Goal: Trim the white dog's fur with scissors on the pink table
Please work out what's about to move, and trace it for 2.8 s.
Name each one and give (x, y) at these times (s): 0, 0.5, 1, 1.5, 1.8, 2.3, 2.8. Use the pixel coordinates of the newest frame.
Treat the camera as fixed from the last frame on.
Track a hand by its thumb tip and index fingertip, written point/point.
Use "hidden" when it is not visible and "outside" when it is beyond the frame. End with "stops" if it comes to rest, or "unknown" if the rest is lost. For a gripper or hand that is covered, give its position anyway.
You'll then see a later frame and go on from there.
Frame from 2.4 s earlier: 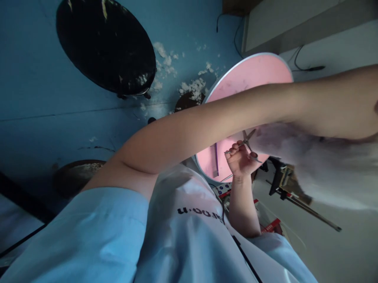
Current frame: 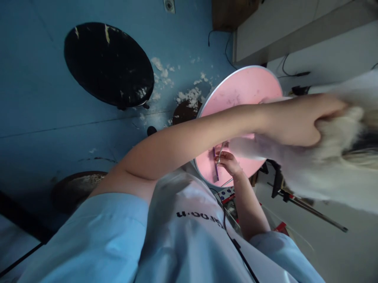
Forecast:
steel grooming scissors: (221, 153) (216, 169) (224, 167) (221, 151) (214, 160) (234, 171) (234, 175)
purple grooming comb: (215, 165) (215, 165) (215, 165) (215, 165) (214, 168) (236, 165) (237, 167)
fluffy white dog: hidden (344, 157) (326, 159) (314, 161) (319, 162) (339, 176) (335, 171)
right hand: (216, 159)/(217, 154) (206, 179)/(210, 183) (216, 168)/(216, 166) (216, 153)/(220, 147) (213, 163)/(213, 161) (229, 165)/(222, 166) (234, 169)/(225, 169)

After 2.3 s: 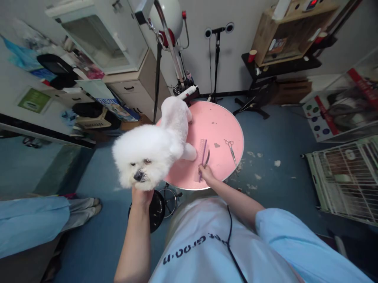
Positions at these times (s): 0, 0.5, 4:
steel grooming scissors: (207, 160) (205, 165) (187, 171)
purple grooming comb: (203, 157) (197, 163) (212, 162)
left hand: (148, 170)/(144, 158) (149, 169)/(148, 161) (136, 175)/(139, 155)
right hand: (198, 166)/(198, 171) (193, 169)/(197, 172) (181, 175)/(181, 164)

